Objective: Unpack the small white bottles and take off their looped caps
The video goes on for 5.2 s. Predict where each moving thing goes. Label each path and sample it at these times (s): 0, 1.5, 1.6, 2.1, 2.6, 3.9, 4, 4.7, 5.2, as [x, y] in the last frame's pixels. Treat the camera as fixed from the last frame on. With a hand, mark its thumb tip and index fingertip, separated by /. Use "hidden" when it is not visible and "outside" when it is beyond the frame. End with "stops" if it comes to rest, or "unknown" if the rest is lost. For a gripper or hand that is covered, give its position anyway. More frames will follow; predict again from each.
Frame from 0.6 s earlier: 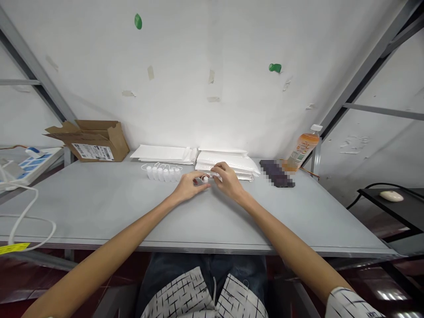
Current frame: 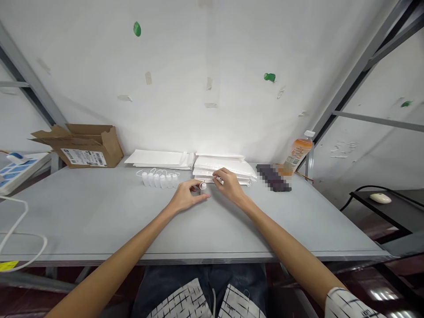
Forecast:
small white bottle with looped cap: [203, 187] [202, 187] [202, 187] [203, 186] [203, 187] [181, 178] stops
small white bottle with looped cap: [217, 180] [212, 186] [212, 187] [220, 186] [213, 187] [182, 180] [181, 180] [183, 179] [188, 178]
left hand: [210, 195]/[206, 186] [207, 195]/[205, 193] [207, 195]/[205, 192] [207, 194]/[205, 190] [206, 193]/[206, 191] [166, 193]/[167, 198] [167, 193]/[168, 197] [172, 196]/[172, 200] [204, 197]/[200, 203]
right hand: [216, 178]/[212, 178] [212, 190]/[208, 175] [214, 190]/[210, 175] [219, 189]/[218, 183] [208, 192]/[211, 190] [182, 183]/[187, 184] [182, 183]/[188, 183] [182, 184]/[186, 175] [229, 157]/[226, 157]

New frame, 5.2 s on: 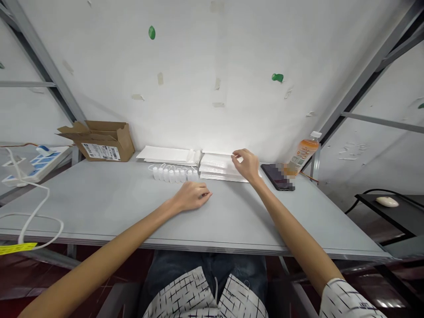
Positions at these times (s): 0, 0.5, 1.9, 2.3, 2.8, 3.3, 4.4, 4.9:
white bubble mailer: [224, 163] [227, 163] [234, 161] [225, 183] [226, 187] [206, 174] [214, 168] [216, 167]
left hand: [210, 192]/[206, 198] [216, 187]/[212, 194] [220, 182]/[217, 170] [225, 194]/[231, 173] [214, 187]/[225, 173] [200, 175]/[205, 167] [208, 170]/[213, 166] [211, 168]/[216, 167]
right hand: [234, 156]/[232, 156] [236, 172]/[235, 164] [246, 166]/[242, 164] [240, 184]/[238, 184] [240, 184]/[236, 185] [237, 187]/[232, 179] [242, 190]/[240, 182] [240, 196]/[238, 188]

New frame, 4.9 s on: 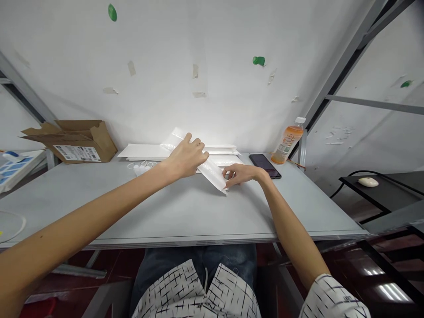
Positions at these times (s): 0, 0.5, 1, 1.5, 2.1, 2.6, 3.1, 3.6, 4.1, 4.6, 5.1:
white bubble mailer: [197, 161] [186, 153] [152, 134] [157, 151] [153, 149] stops
small white bottle with looped cap: hidden [220, 181] [220, 181] [219, 180] [219, 180] [219, 179] [219, 180] [219, 179] [212, 182] [204, 185] [203, 184]
small white bottle with looped cap: hidden [227, 184] [229, 184] [227, 184] [227, 184] [227, 182] [227, 184] [227, 183] [219, 185] [212, 184] [209, 179]
left hand: [194, 162]/[198, 160] [186, 154]/[188, 152] [154, 137]/[156, 128] [155, 151]/[152, 152] [132, 146]/[121, 149] [142, 167]/[133, 172] [142, 174]/[137, 173] [142, 178]/[142, 172] [182, 165]/[181, 165] [204, 188]/[209, 184] [202, 190]/[204, 188]
right hand: [225, 189]/[224, 180] [220, 187]/[222, 180] [223, 186]/[225, 179] [222, 186]/[225, 179] [222, 186]/[225, 179] [222, 186]/[225, 179] [221, 185]/[226, 179] [222, 186]/[225, 179] [214, 192]/[220, 183] [210, 195]/[207, 184] [208, 188]/[200, 174]

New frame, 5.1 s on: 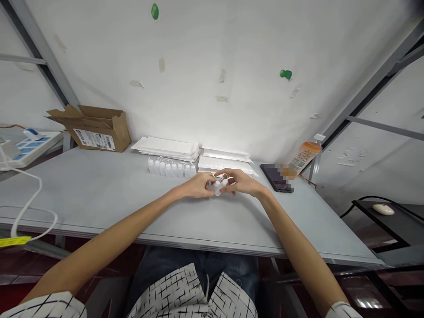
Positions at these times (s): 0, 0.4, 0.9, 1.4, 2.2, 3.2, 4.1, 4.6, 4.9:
white bubble mailer: [227, 164] [227, 164] [227, 164] [227, 164] [227, 164] [227, 164] [234, 149] [230, 159] [219, 169]
small white bottle with looped cap: [216, 187] [214, 186] [167, 185] [140, 174] [143, 172] stops
small white bottle with looped cap: [223, 183] [226, 184] [214, 180] [162, 180] [146, 174] hidden [151, 172] stops
left hand: [214, 194]/[215, 192] [213, 193]/[214, 192] [170, 193]/[168, 190] [144, 179]/[140, 179] [147, 179]/[144, 178] [188, 168]/[178, 180] [214, 184]/[204, 191] [217, 180]/[213, 169] [220, 183]/[238, 167]
right hand: [222, 193]/[214, 177] [227, 188]/[225, 184] [213, 185]/[215, 182] [165, 186]/[166, 179] [150, 179]/[150, 175] [236, 160]/[234, 159] [250, 159]/[247, 156] [248, 161]/[247, 165] [240, 170]/[233, 169]

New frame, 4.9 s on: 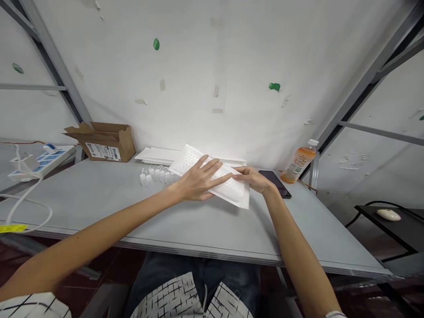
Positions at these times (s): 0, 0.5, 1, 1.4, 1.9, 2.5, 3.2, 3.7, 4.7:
white bubble mailer: [212, 176] [204, 180] [194, 172] [196, 168] [195, 161] [198, 160] [165, 139] [172, 155] [167, 154]
small white bottle with looped cap: hidden hidden hidden hidden hidden hidden [222, 181] [222, 181] [202, 187]
small white bottle with looped cap: hidden hidden hidden hidden hidden [233, 191] [236, 190] [236, 190] [222, 185]
left hand: [215, 189]/[230, 174] [201, 183]/[218, 171] [195, 179]/[209, 173] [196, 172]/[209, 170] [197, 167]/[209, 164] [199, 165]/[211, 162] [176, 147]/[177, 136] [173, 155]/[170, 151] [206, 192]/[204, 189]
right hand: [233, 176]/[227, 176] [228, 184]/[228, 188] [225, 191]/[228, 190] [226, 189]/[229, 189] [227, 189]/[228, 190] [234, 190]/[237, 193] [236, 189]/[238, 193] [236, 189]/[238, 193] [223, 184]/[220, 191]

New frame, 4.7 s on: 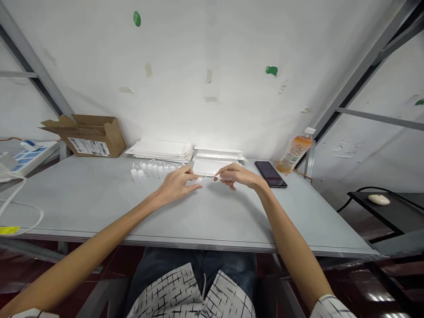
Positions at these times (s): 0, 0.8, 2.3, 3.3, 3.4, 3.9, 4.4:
small white bottle with looped cap: [197, 180] [173, 186] [142, 188] [145, 178] [145, 179] [151, 176] [152, 177]
small white bottle with looped cap: [218, 178] [179, 186] [155, 179] stops
left hand: [202, 185]/[199, 182] [177, 191]/[165, 196] [146, 192]/[135, 199] [144, 178]/[145, 174] [145, 175]/[147, 175] [148, 170]/[149, 172] [147, 170]/[147, 170]
right hand: [219, 176]/[216, 183] [174, 190]/[179, 186] [147, 181]/[153, 179] [148, 178]/[151, 177] [149, 179]/[152, 177] [150, 183]/[153, 176] [153, 183]/[153, 171]

